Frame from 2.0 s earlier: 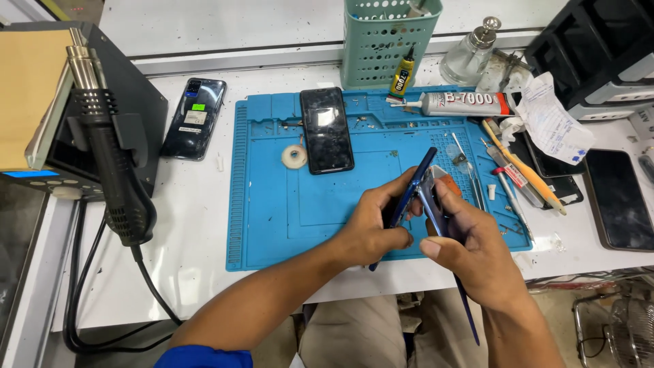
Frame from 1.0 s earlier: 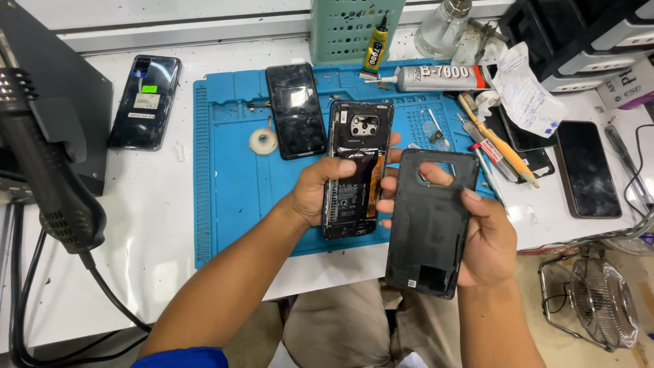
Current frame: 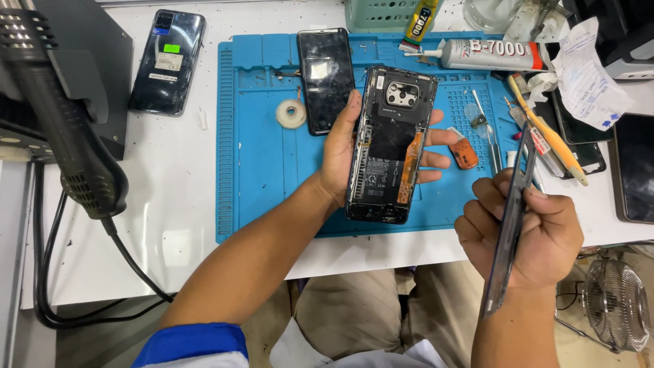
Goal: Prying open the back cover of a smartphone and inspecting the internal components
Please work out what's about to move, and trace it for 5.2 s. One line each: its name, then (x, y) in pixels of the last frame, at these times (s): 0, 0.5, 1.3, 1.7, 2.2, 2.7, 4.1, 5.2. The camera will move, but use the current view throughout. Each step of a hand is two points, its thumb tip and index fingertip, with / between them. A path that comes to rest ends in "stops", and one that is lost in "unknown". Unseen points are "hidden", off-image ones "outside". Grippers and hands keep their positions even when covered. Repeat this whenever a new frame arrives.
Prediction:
smartphone body with exposed internals: (390, 145) (393, 148) (378, 139) (389, 140) (393, 147) (423, 146) (417, 155) (417, 163)
phone back cover with camera cutout: (510, 220) (520, 231) (418, 215) (241, 164) (258, 151) stops
left hand: (352, 92)/(440, 115) (356, 94)/(446, 120) (354, 91)/(415, 96) (351, 91)/(431, 103) (375, 112)/(430, 110) (431, 147)/(406, 85) (403, 113)/(392, 96) (415, 121)/(403, 102)
right hand: (530, 196)/(509, 197) (529, 197)/(507, 203) (441, 183)/(423, 134) (241, 152)/(254, 119) (405, 195)/(413, 176) (444, 185)/(449, 158) (444, 192)/(437, 170) (449, 184)/(453, 166)

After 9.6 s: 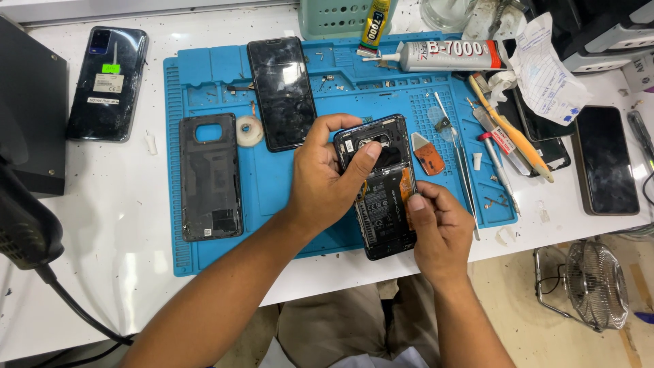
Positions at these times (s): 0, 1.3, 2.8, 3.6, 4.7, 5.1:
right hand: (416, 198)/(409, 186) (412, 197)/(414, 190) (426, 199)/(421, 206) (426, 194)/(419, 204) (427, 193)/(424, 194) (431, 192)/(427, 197)

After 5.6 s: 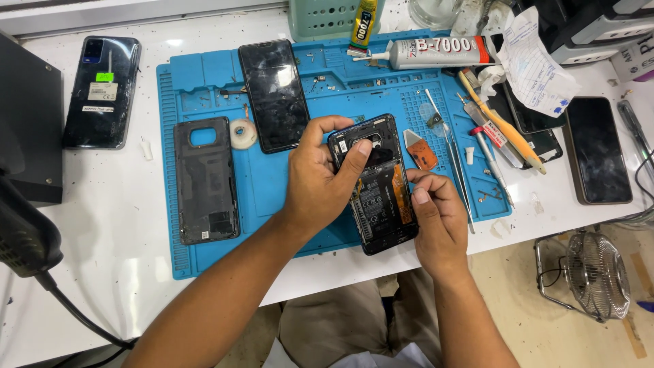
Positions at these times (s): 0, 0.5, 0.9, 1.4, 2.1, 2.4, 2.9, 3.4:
smartphone body with exposed internals: (374, 184) (373, 184) (380, 185) (387, 184) (345, 211) (344, 217) (353, 218) (343, 219)
left hand: (362, 146)/(351, 127) (367, 148)/(356, 122) (373, 181)/(364, 123) (386, 179)/(370, 116) (360, 195)/(369, 169) (371, 208)/(377, 170) (389, 243)/(383, 182) (371, 185)/(368, 193)
right hand: (419, 191)/(417, 197) (413, 195)/(419, 183) (391, 209)/(416, 174) (396, 208)/(424, 174) (464, 283)/(465, 279) (464, 315)/(465, 309) (500, 342)/(502, 336) (426, 315)/(430, 303)

